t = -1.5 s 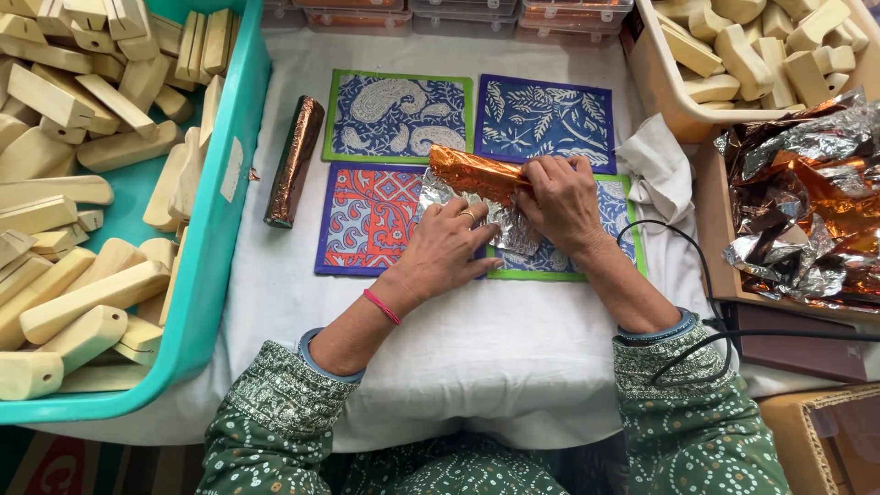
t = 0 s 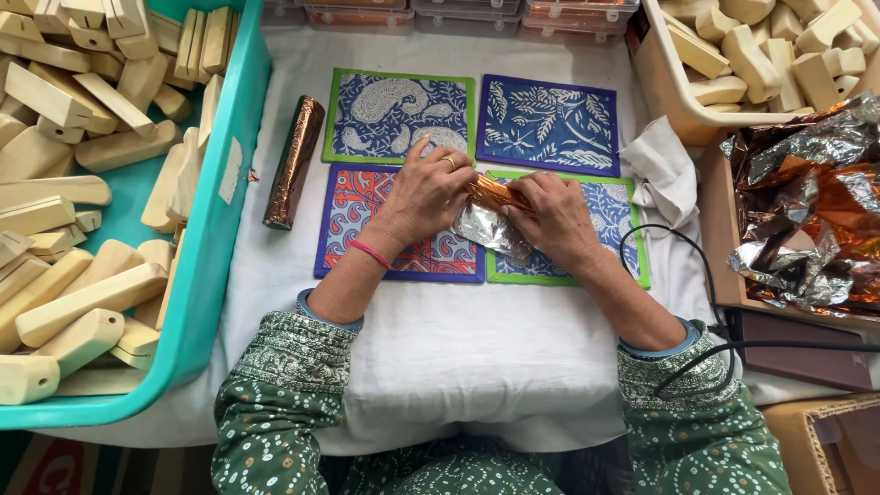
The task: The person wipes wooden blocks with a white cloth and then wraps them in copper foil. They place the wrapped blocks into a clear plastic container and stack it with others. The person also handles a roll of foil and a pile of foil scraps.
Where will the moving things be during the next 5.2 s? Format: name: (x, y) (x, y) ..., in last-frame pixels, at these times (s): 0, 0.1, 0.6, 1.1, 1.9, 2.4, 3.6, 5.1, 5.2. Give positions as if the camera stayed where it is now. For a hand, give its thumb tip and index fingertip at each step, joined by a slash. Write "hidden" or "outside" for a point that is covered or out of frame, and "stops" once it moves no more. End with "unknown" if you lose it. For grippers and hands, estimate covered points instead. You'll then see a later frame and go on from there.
shiny orange copper foil roll: (491, 193) (491, 192) (485, 192) (482, 208) (485, 209) (485, 209) (357, 148) (354, 197) (354, 197)
left hand: (466, 194)/(473, 180) (463, 189)/(468, 181) (465, 200)/(474, 174) (462, 212)/(466, 196) (460, 215)/(462, 194) (461, 230)/(464, 205) (355, 178)/(339, 179) (452, 196)/(440, 162) (505, 212)/(498, 172)
right hand: (503, 213)/(510, 189) (505, 212)/(512, 191) (502, 216)/(510, 197) (502, 217)/(504, 199) (498, 225)/(500, 195) (507, 228)/(507, 206) (511, 213)/(518, 164) (531, 207)/(536, 169) (544, 199)/(553, 162)

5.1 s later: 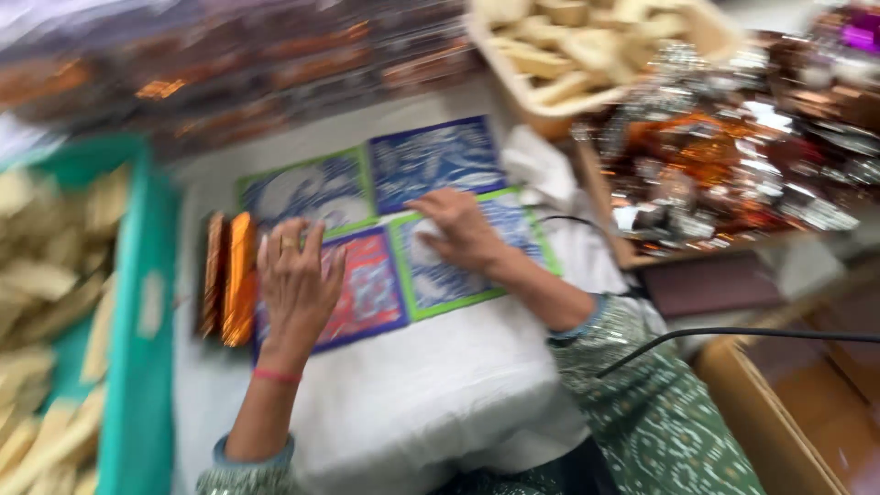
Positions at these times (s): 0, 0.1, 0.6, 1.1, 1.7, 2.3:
left hand: (342, 251)/(321, 225) (391, 249)/(374, 218) (442, 276)/(436, 240) (444, 273)/(438, 240) (453, 271)/(444, 236) (448, 279)/(441, 239)
right hand: (420, 235)/(410, 204) (429, 225)/(422, 193) (447, 209)/(446, 184) (449, 209)/(447, 187) (475, 465)/(467, 449) outside

